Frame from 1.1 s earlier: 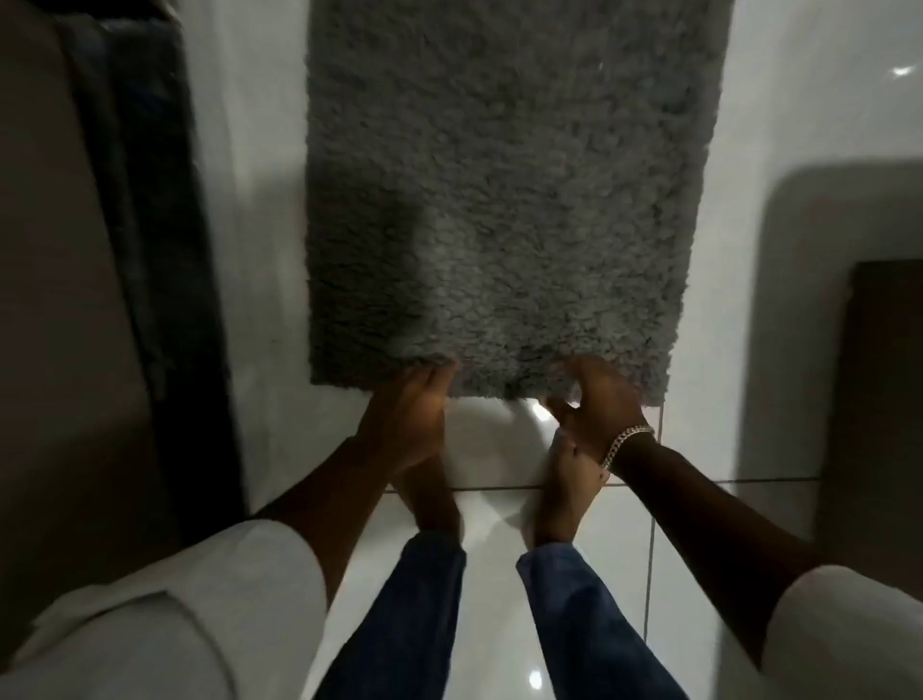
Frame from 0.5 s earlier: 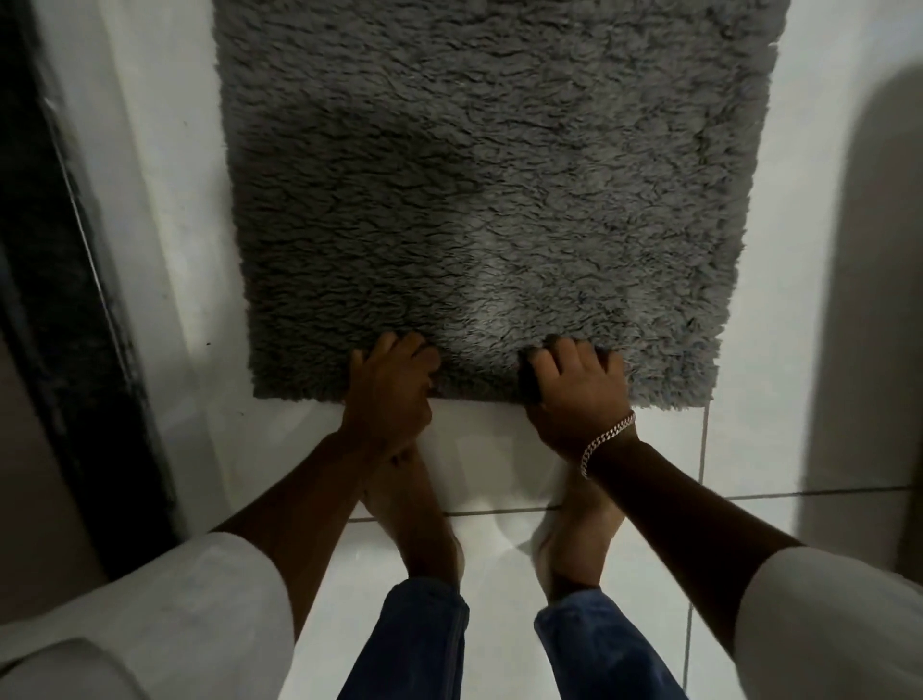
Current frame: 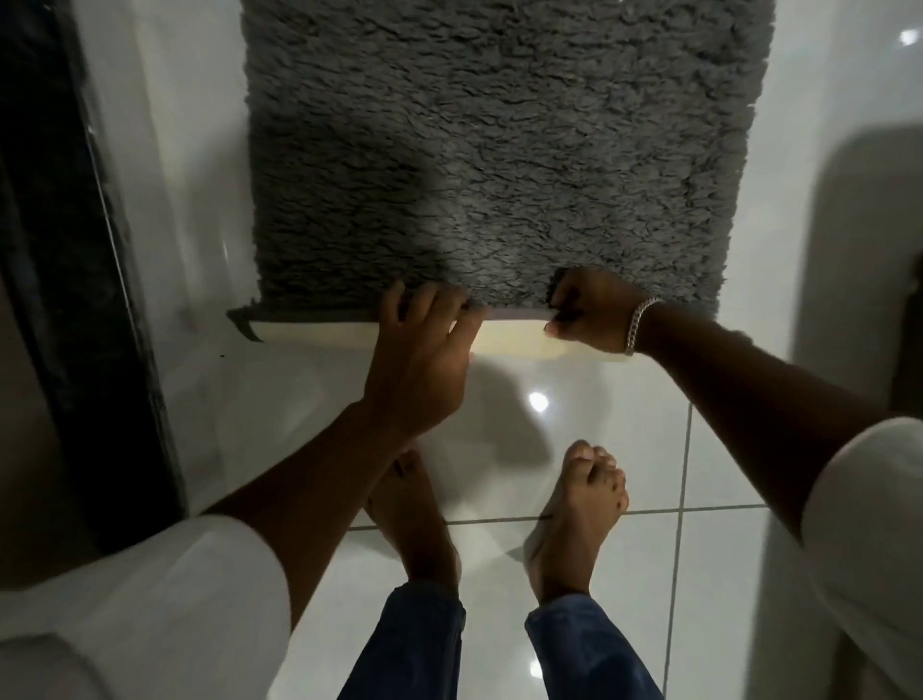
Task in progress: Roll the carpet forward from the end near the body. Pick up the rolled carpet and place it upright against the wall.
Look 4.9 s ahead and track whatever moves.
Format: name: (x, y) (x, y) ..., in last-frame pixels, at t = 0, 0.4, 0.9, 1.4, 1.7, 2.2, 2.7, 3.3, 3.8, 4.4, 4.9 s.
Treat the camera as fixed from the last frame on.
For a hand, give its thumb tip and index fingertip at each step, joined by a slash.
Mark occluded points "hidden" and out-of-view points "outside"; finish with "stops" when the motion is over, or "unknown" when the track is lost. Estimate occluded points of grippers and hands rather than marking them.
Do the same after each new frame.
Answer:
gray shaggy carpet with cream backing: (498, 159) (494, 155) (507, 76) outside outside outside outside outside outside outside outside
left hand: (453, 342)/(464, 303) (432, 308)/(452, 263) (456, 255)/(476, 189) (460, 175)/(454, 86) (513, 159)/(503, 60) outside outside outside outside outside outside
right hand: (553, 328)/(559, 310) (527, 314)/(552, 277) (542, 193)/(574, 156) (537, 187)/(569, 118) (555, 67)/(580, 24) outside outside outside outside outside unknown

